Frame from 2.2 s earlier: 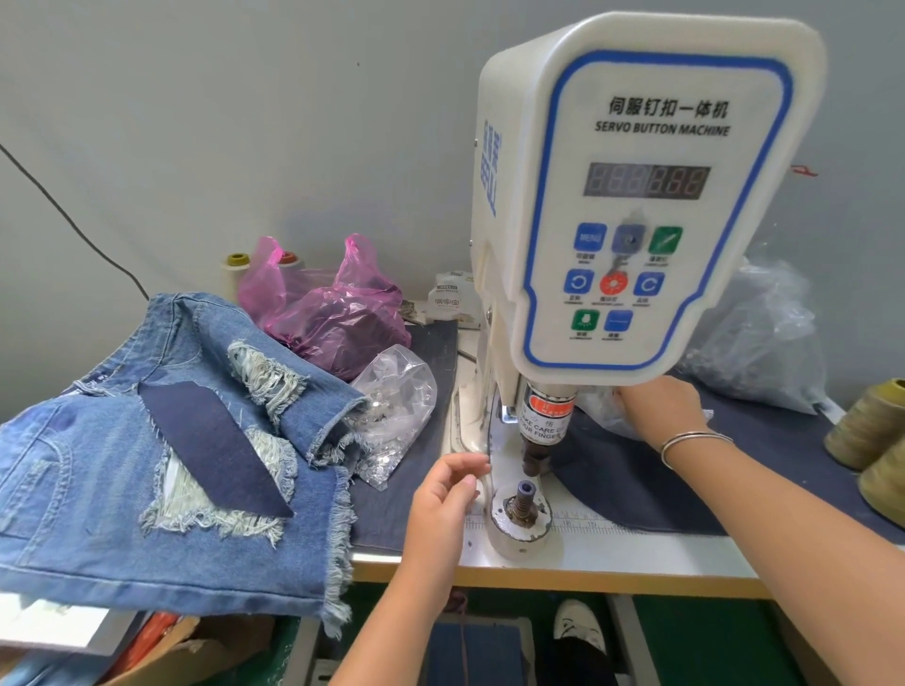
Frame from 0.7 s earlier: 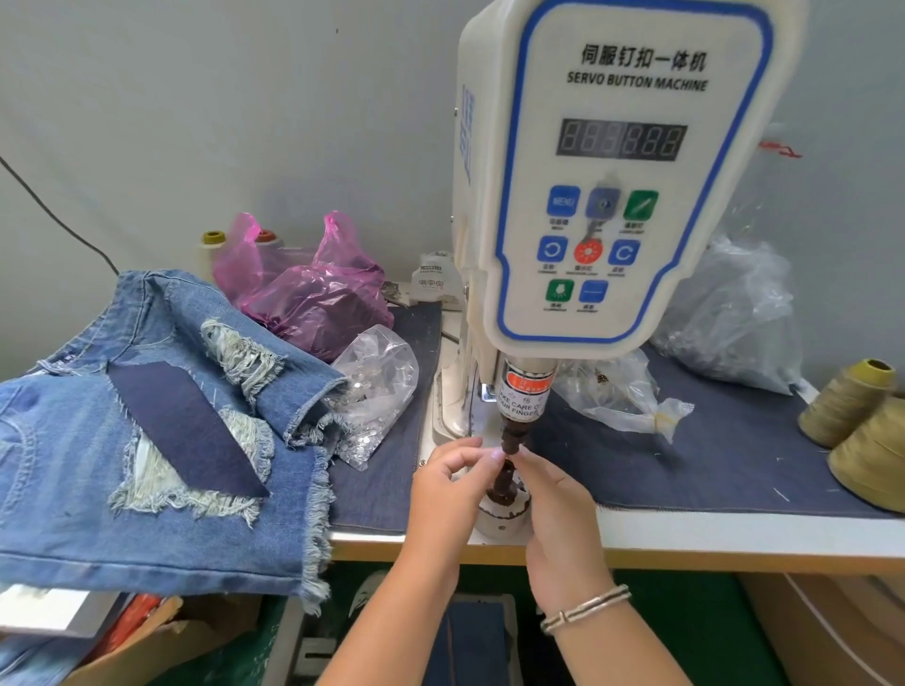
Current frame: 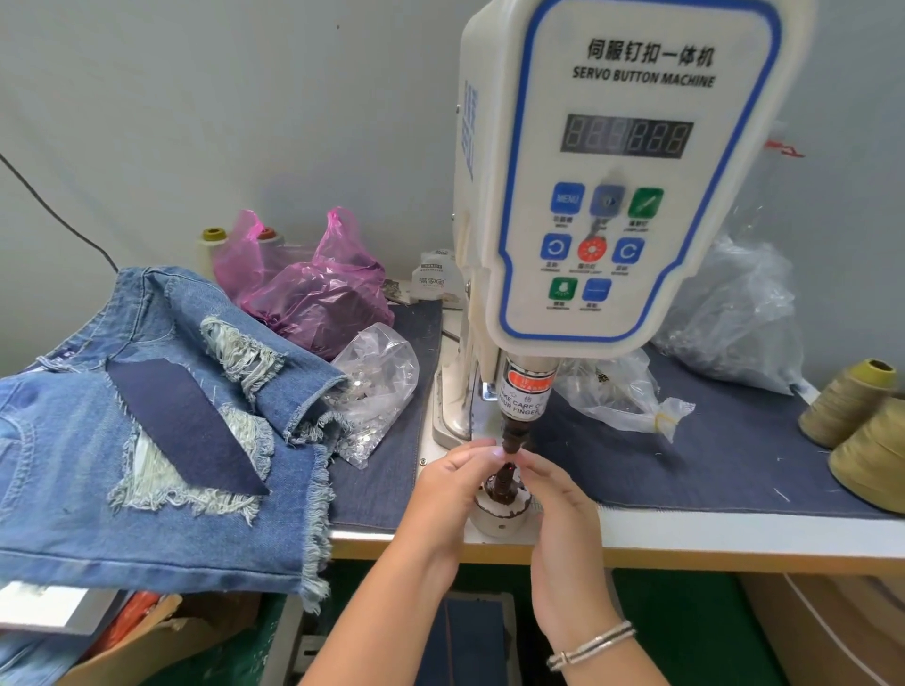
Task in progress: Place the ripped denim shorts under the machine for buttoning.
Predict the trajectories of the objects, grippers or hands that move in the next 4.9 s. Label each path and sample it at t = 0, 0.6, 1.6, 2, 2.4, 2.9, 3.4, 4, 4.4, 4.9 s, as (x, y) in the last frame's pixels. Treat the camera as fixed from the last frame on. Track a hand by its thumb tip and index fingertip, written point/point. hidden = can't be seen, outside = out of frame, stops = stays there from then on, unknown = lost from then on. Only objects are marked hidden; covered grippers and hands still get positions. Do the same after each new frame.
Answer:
ripped blue denim shorts: (141, 429) (141, 429) (141, 429) (133, 429) (141, 425) (140, 425) (144, 428) (144, 424) (171, 439) (184, 431)
navy fabric strip: (185, 426) (185, 426) (230, 426) (265, 413) (278, 404) (275, 413) (295, 411) (309, 406) (294, 396) (308, 395)
left hand: (513, 446)/(521, 436) (494, 461)/(515, 446) (233, 368)/(215, 376) (271, 377)/(261, 319) (273, 399)/(297, 328) (275, 377)/(251, 300) (285, 373)/(296, 364) (312, 363)/(306, 389) (303, 324)/(306, 317) (311, 336)/(315, 339)
right hand: (517, 469)/(505, 448) (514, 463)/(501, 446) (239, 402)/(253, 428) (305, 386)/(319, 421) (325, 343)/(346, 357) (316, 302)/(281, 325) (321, 345)/(300, 344) (317, 331)/(308, 352) (312, 330)/(309, 354) (340, 361)/(321, 331)

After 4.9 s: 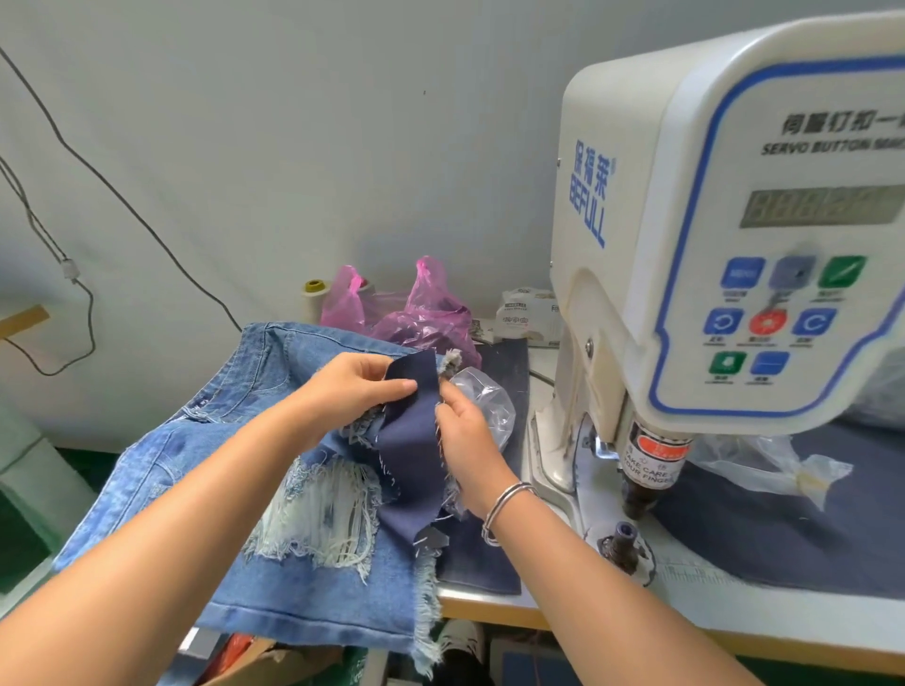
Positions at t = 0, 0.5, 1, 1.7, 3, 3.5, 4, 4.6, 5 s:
ripped blue denim shorts: (294, 474) (298, 469) (300, 465) (270, 470) (360, 501) (546, 581) (743, 684) (770, 669) (744, 651)
navy fabric strip: (412, 446) (400, 442) (403, 446) (381, 366) (431, 310) (513, 404) (676, 563) (675, 547) (646, 539)
left hand: (413, 387)/(416, 389) (408, 377)/(405, 367) (415, 371)/(416, 356) (362, 266)/(361, 255) (360, 225)/(363, 219) (360, 281)/(366, 271) (541, 525)/(543, 532) (579, 522)/(574, 531) (551, 516)/(540, 528)
right hand: (439, 410)/(420, 380) (405, 399)/(402, 366) (409, 401)/(404, 372) (371, 445)/(375, 439) (443, 380)/(432, 339) (612, 514)/(567, 448) (872, 649)/(803, 606) (753, 526)/(725, 520) (730, 515)/(704, 512)

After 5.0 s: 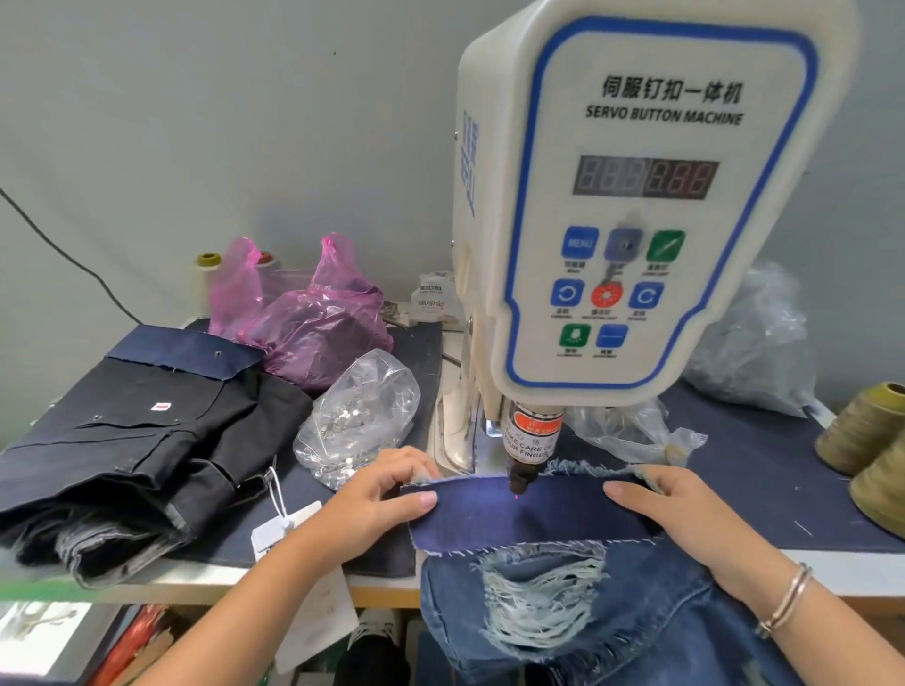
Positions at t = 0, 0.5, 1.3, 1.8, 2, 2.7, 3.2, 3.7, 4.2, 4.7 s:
ripped blue denim shorts: (601, 608) (605, 611) (566, 639) (582, 641) (588, 647) (589, 640) (580, 649) (571, 673) (574, 643) (570, 649)
navy fabric strip: (530, 512) (542, 516) (543, 531) (554, 525) (557, 536) (549, 522) (543, 512) (543, 577) (539, 518) (538, 512)
left hand: (441, 496)/(432, 508) (462, 505)/(454, 515) (497, 496)/(504, 500) (505, 500)/(502, 507) (499, 513)/(504, 515) (491, 494)/(492, 510) (494, 494)/(499, 508) (487, 546)/(472, 556) (484, 494)/(496, 502) (491, 501)/(507, 501)
right hand: (604, 485)/(585, 484) (612, 481)/(599, 485) (577, 495)/(580, 517) (558, 487)/(565, 506) (558, 511)/(571, 510) (565, 487)/(578, 514) (562, 475)/(573, 500) (575, 526)/(580, 551) (560, 474)/(566, 499) (562, 475)/(569, 491)

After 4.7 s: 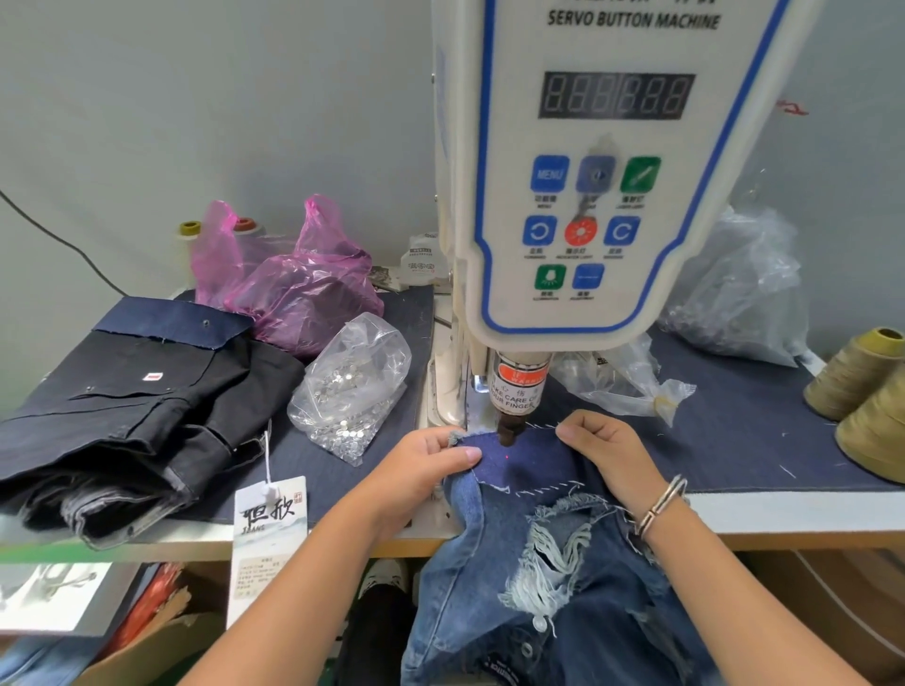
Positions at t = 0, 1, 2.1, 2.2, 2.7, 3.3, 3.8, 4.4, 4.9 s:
ripped blue denim shorts: (559, 587) (559, 585) (556, 585) (556, 582) (559, 593) (553, 590) (431, 568) (311, 520) (320, 527)
navy fabric strip: (529, 464) (532, 461) (534, 462) (532, 459) (535, 482) (529, 485) (456, 460) (354, 389) (316, 410)
left hand: (482, 455)/(498, 454) (478, 456)/(489, 450) (477, 454)/(482, 458) (476, 454)/(480, 457) (492, 466)/(490, 473) (488, 464)/(500, 456) (435, 393)/(446, 393) (310, 291)/(262, 288) (237, 343)/(207, 319)
right hand: (553, 428)/(559, 443) (557, 428)/(568, 445) (560, 428)/(569, 445) (561, 428)/(570, 446) (542, 443)/(560, 458) (533, 447)/(545, 472) (450, 391)/(446, 439) (418, 437)/(417, 423) (455, 591)/(435, 518)

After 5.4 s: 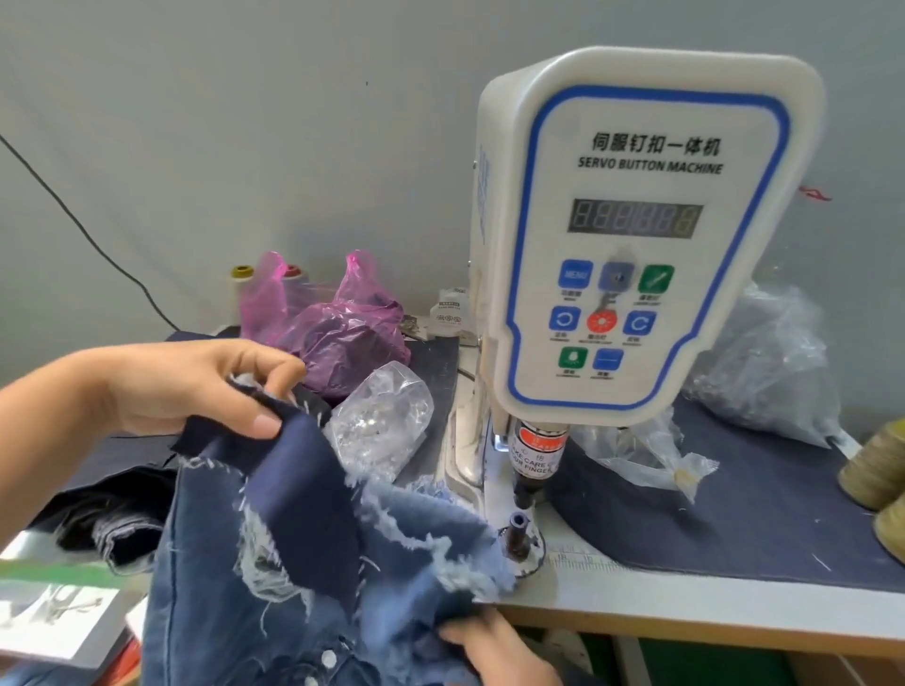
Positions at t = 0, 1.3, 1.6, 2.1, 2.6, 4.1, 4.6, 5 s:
ripped blue denim shorts: (325, 594) (235, 419) (209, 412) stops
left hand: (268, 445)/(250, 402) (212, 388)/(197, 351) (384, 411)/(400, 414) (358, 437)/(375, 439) (374, 428)/(385, 433) (390, 425)/(388, 424) (391, 426)/(386, 424) (392, 417)/(387, 424)
right hand: (535, 587)/(526, 630) (311, 518)/(321, 451) (328, 518)/(319, 460) (405, 495)/(397, 459) (410, 493)/(417, 466) (376, 512)/(378, 473) (380, 530)/(373, 489) (394, 500)/(381, 479)

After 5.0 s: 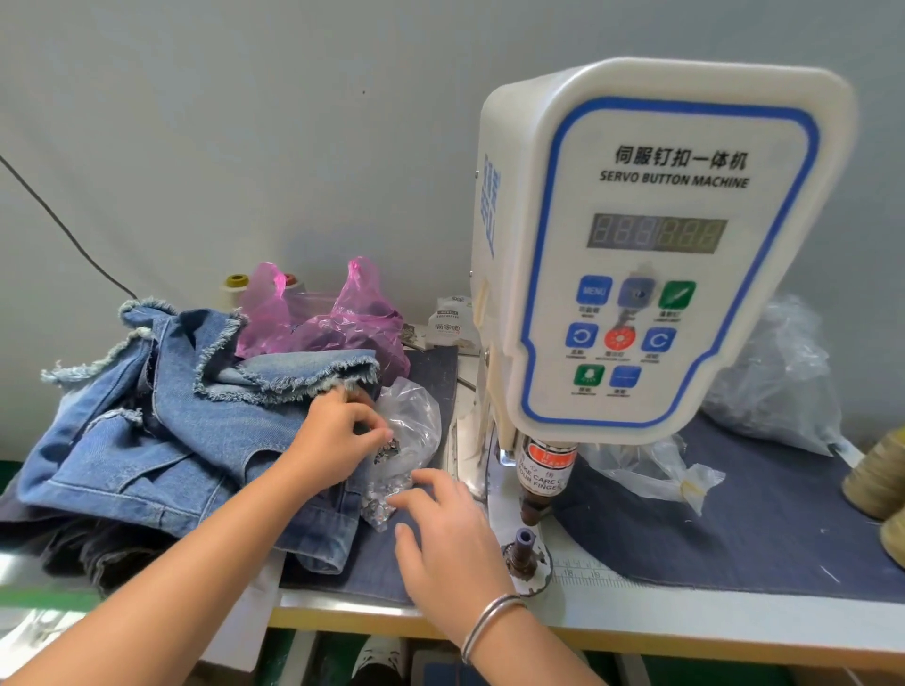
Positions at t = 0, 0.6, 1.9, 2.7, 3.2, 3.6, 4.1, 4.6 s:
left hand: (392, 429)/(387, 437) (444, 477)/(434, 487) (458, 478)/(469, 487) (458, 477)/(469, 485) (459, 477)/(470, 485) (459, 479)/(470, 489) stops
right hand: (397, 517)/(383, 495) (434, 473)/(415, 477) (521, 534)/(536, 550) (558, 515)/(541, 513) (623, 453)/(630, 424) unknown

